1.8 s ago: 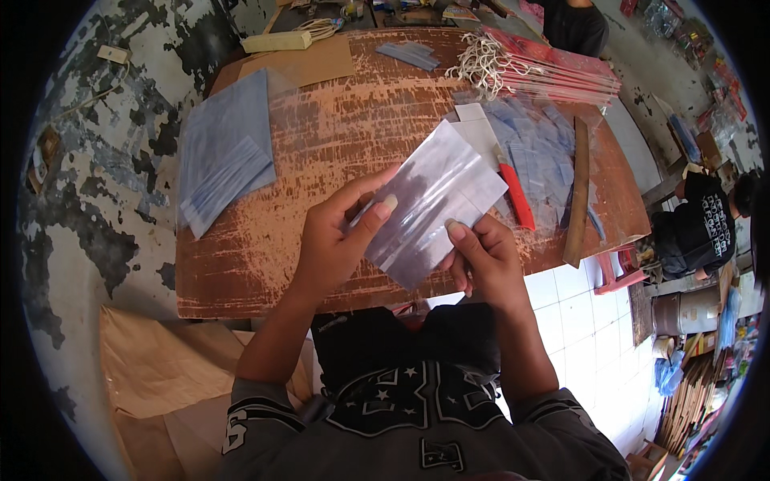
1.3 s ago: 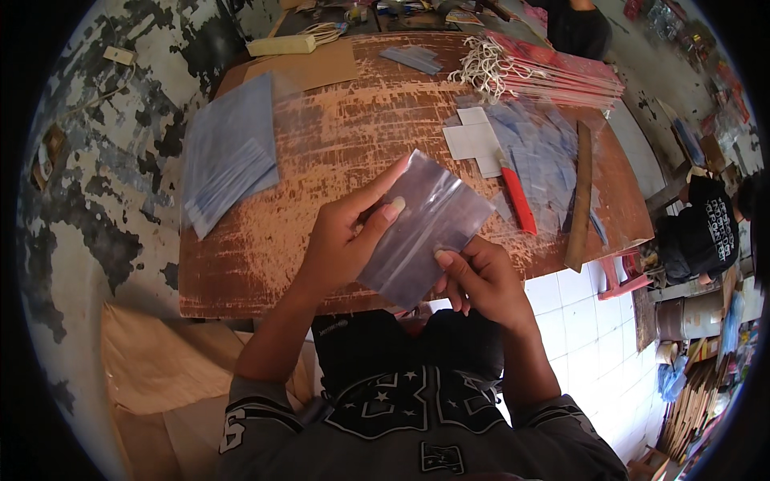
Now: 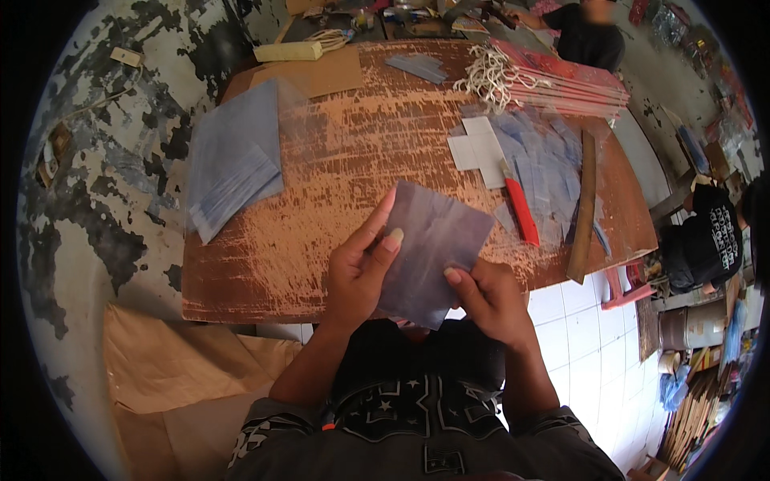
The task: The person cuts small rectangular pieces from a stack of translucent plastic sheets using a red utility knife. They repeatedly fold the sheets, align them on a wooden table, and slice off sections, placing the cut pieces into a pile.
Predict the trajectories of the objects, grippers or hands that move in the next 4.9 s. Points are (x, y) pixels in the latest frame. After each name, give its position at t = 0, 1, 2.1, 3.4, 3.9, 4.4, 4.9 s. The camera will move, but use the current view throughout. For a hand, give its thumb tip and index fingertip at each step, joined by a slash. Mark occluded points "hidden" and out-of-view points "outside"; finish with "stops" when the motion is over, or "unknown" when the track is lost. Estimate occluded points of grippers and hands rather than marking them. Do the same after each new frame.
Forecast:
small stack of translucent plastic rectangles: (430, 255) (411, 254) (424, 232) (396, 282) (401, 300) (407, 301) (413, 286)
left hand: (397, 240)/(388, 197) (368, 220)/(382, 224) (351, 219)/(370, 214) (369, 260)/(382, 247) (374, 285)/(381, 262) (383, 298)/(381, 265) (391, 285)/(390, 263)
right hand: (448, 277)/(458, 290) (438, 288)/(453, 286) (455, 235)/(443, 258) (420, 289)/(432, 309) (446, 268)/(454, 232) (457, 270)/(458, 242) (463, 250)/(461, 236)

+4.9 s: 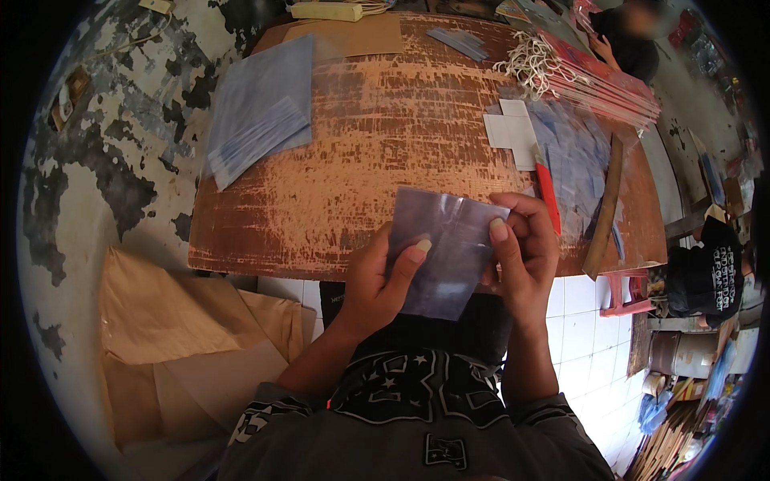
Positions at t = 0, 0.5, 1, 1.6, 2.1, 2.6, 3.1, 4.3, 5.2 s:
small stack of translucent plastic rectangles: (442, 253) (441, 253) (443, 262) (449, 268) (438, 249) (439, 248) (438, 250) (439, 263) (446, 256)
left hand: (419, 248)/(419, 226) (424, 251)/(416, 230) (418, 212)/(412, 188) (425, 208)/(421, 194) (400, 195)/(396, 182) (399, 195)/(394, 180) (399, 198)/(395, 186) (412, 210)/(407, 195) (418, 215)/(408, 182)
right hand: (497, 222)/(497, 209) (487, 223)/(484, 241) (487, 221)/(488, 241) (496, 223)/(488, 243) (466, 243)/(466, 235) (466, 245)/(477, 218) (465, 246)/(475, 220) (472, 229)/(472, 211) (482, 224)/(483, 243)

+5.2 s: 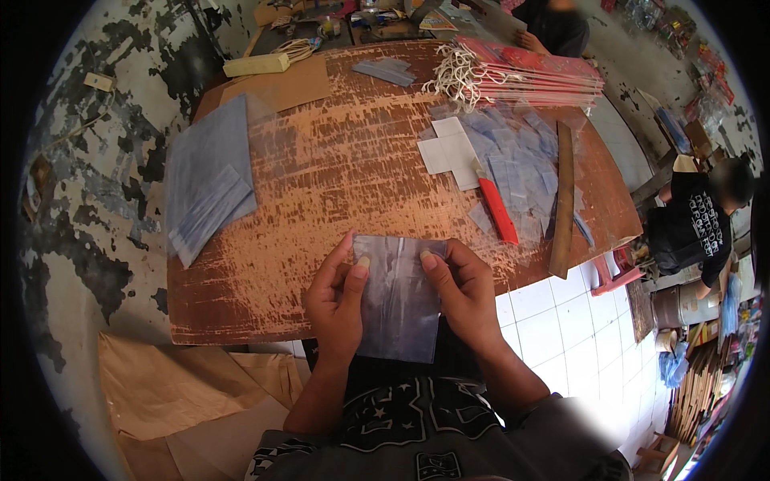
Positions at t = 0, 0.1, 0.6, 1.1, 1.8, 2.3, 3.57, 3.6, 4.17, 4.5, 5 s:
small stack of translucent plastic rectangles: (398, 298) (396, 299) (387, 290) (388, 292) (391, 306) (395, 314) (394, 320) (394, 320) (391, 321) (395, 320) (402, 316)
left hand: (363, 265)/(348, 234) (359, 266)/(345, 235) (348, 258)/(329, 232) (348, 263)/(333, 238) (357, 274)/(342, 243) (364, 267)/(354, 247) (360, 271)/(356, 257) (360, 271)/(355, 257) (359, 273)/(355, 260) (363, 271)/(359, 258) (370, 268)/(365, 254)
right hand: (427, 259)/(433, 277) (426, 258)/(428, 269) (424, 268)/(437, 232) (422, 274)/(430, 238) (428, 265)/(419, 245) (430, 266)/(420, 253) (429, 269)/(417, 254) (429, 268)/(416, 253) (425, 270)/(408, 257) (428, 270)/(413, 253) (425, 280)/(422, 285)

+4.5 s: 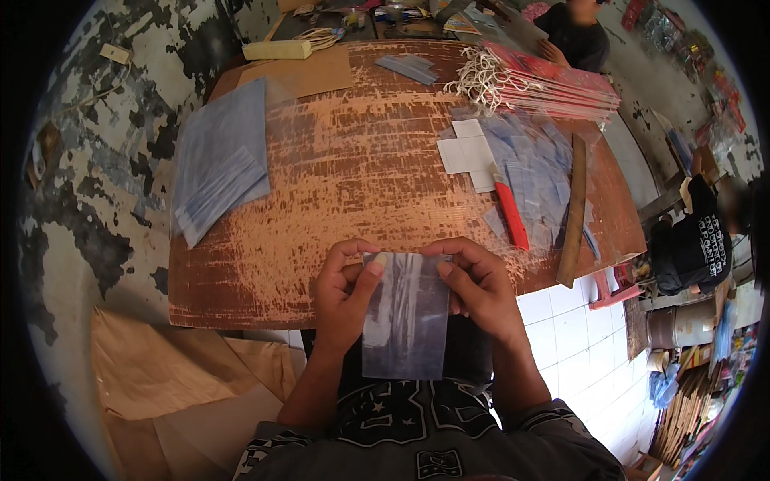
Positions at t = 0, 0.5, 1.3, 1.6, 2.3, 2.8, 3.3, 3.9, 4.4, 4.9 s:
small stack of translucent plastic rectangles: (405, 315) (413, 312) (416, 286) (410, 285) (406, 292) (403, 298) (405, 309) (400, 299) (403, 301) (402, 309)
left hand: (377, 264)/(373, 250) (385, 261)/(380, 247) (383, 259)/(373, 228) (379, 257)/(369, 226) (401, 293)/(408, 279) (401, 300)/(404, 282) (404, 304)/(410, 291) (399, 294)/(404, 281) (401, 297)/(405, 281) (401, 301)/(406, 283)
right hand: (443, 267)/(428, 249) (439, 278)/(434, 282) (446, 257)/(436, 261) (443, 257)/(435, 268) (441, 261)/(430, 269) (440, 263)/(433, 278) (448, 264)/(449, 288) (449, 250)/(452, 282) (446, 265)/(448, 288) (448, 271)/(448, 294)

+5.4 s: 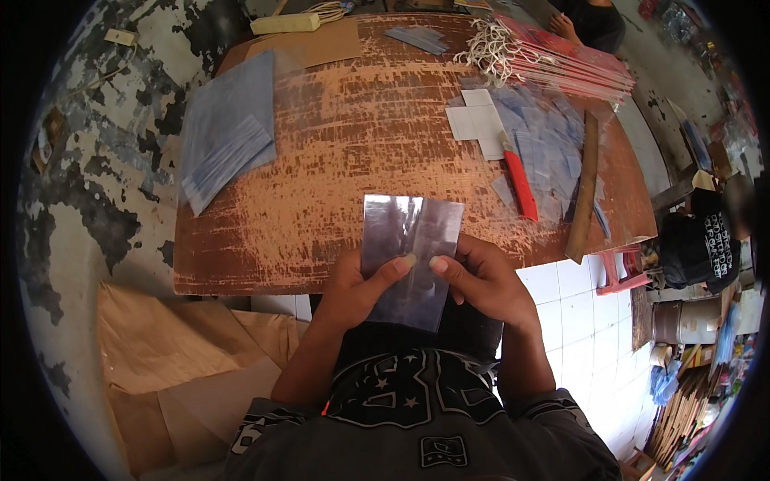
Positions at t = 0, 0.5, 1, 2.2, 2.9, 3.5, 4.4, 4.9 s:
small stack of translucent plastic rectangles: (408, 261) (406, 260) (414, 265) (394, 249) (422, 232) (426, 209) (431, 196) (442, 196)
left hand: (406, 263)/(410, 251) (403, 258)/(408, 252) (412, 264)/(417, 254) (378, 251)/(379, 225) (381, 248)/(381, 205) (376, 251)/(373, 205) (370, 237)/(363, 224) (387, 249)/(379, 237)
right hand: (435, 259)/(437, 271) (431, 262)/(434, 269) (440, 270)/(435, 272) (418, 253)/(425, 267) (449, 231)/(443, 245) (464, 197)/(450, 213) (467, 191)/(452, 196) (482, 187)/(465, 176)

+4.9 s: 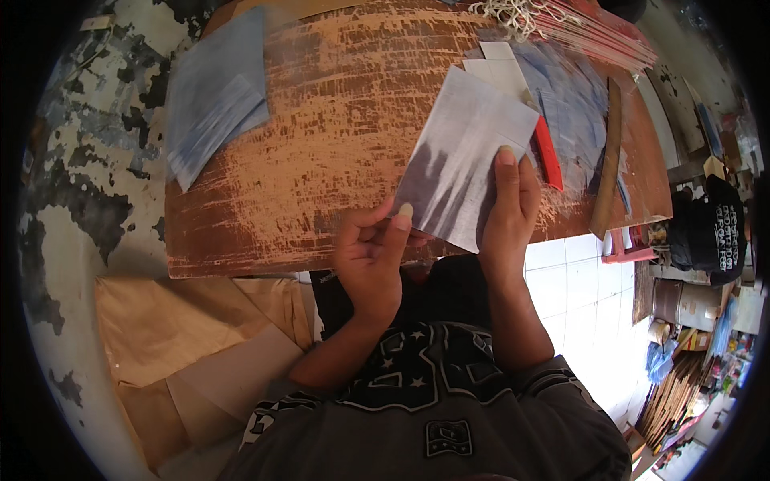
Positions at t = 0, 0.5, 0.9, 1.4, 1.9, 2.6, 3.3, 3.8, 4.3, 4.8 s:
small stack of translucent plastic rectangles: (466, 159) (443, 159) (437, 167) (430, 170) (427, 172) (392, 213) (413, 236) (416, 244) (427, 256) (432, 257)
left hand: (401, 219)/(392, 205) (386, 212)/(375, 198) (381, 219)/(375, 207) (373, 228)/(366, 221) (375, 229)/(354, 174) (353, 203)/(322, 154) (371, 221)/(341, 163) (377, 229)/(344, 166) (391, 234)/(370, 173) (399, 229)/(382, 167)
right hand: (512, 152)/(491, 137) (482, 144)/(461, 142) (471, 145)/(445, 151) (461, 148)/(435, 152) (461, 153)/(436, 150) (423, 201)/(421, 205) (453, 218)/(430, 208) (452, 224)/(443, 232) (471, 199)/(464, 175) (476, 206)/(464, 183)

